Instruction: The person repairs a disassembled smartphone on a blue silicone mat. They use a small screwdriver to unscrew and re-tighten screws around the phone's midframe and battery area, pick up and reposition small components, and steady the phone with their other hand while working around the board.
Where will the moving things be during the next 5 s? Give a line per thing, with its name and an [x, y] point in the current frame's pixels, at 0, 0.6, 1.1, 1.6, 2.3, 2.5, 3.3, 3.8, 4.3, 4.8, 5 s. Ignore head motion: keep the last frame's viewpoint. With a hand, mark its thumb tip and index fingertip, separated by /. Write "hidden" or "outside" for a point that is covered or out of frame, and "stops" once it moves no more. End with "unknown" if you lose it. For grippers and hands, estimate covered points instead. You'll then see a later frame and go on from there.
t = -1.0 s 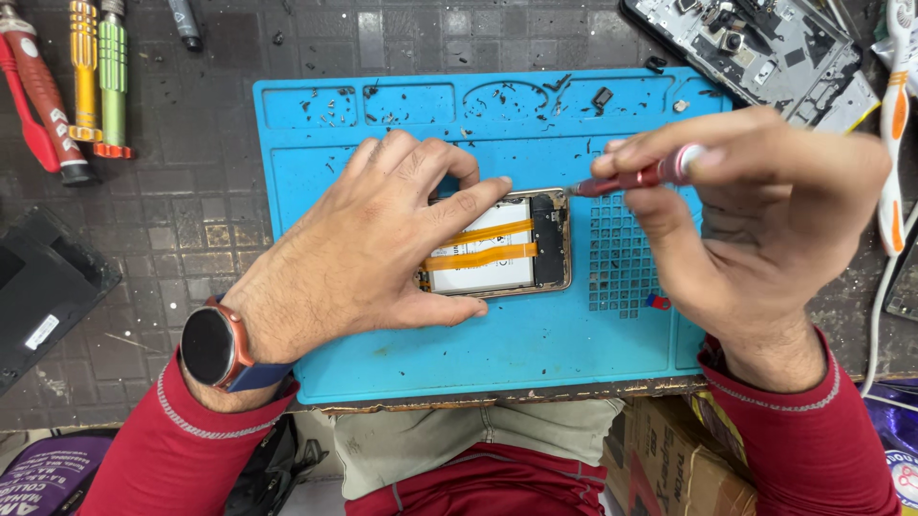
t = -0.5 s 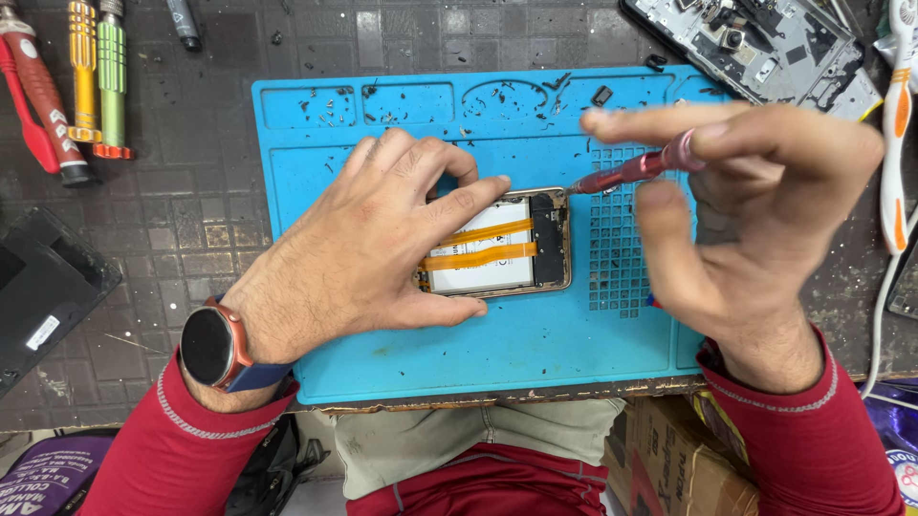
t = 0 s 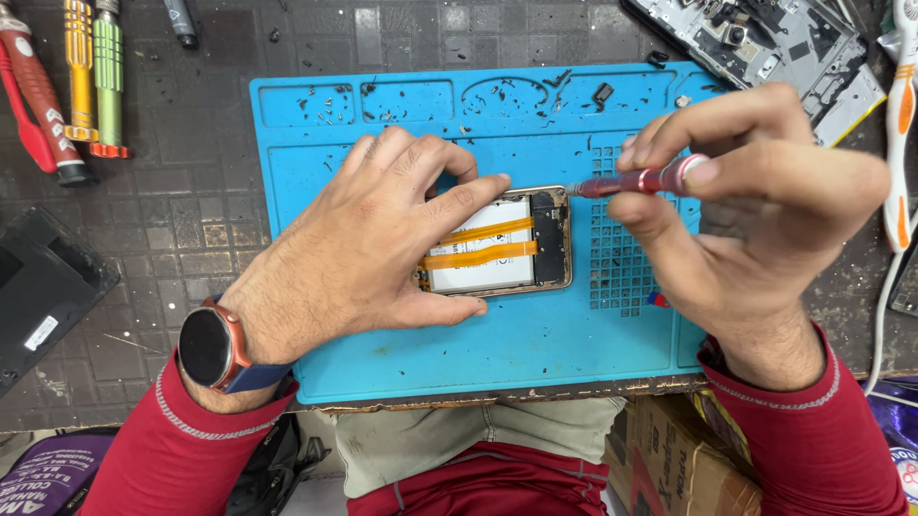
red precision screwdriver: [640, 181] [685, 144] [615, 197] [572, 199] [576, 182] [502, 122] [660, 44] [683, 290] [657, 320] [656, 308] [633, 286]
left hand: [472, 307]/[497, 182] [477, 308]/[498, 181] [484, 268]/[494, 187] [487, 272]/[497, 190] [492, 272]/[499, 187] [494, 272]/[492, 191] [497, 313]/[498, 188] [488, 310]/[502, 189] [487, 311]/[503, 189] [489, 304]/[500, 184] [486, 304]/[500, 184]
right hand: [619, 189]/[715, 151] [694, 152]/[776, 116] [583, 197]/[595, 184] [570, 193]/[595, 191] [570, 194]/[600, 171] [498, 149]/[521, 112] [572, 123]/[601, 85] [646, 279]/[734, 258] [609, 316]/[655, 280] [645, 299]/[697, 288] [625, 304]/[701, 294]

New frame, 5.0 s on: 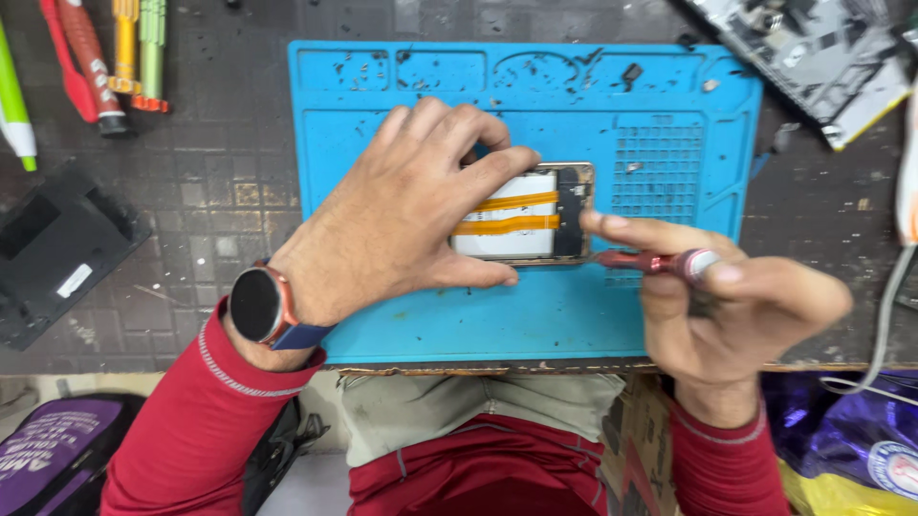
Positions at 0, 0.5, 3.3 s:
red precision screwdriver: [653, 262] [645, 301] [628, 295]
right hand: [643, 280]/[720, 271] [638, 313]/[705, 311] [616, 293]/[666, 298]

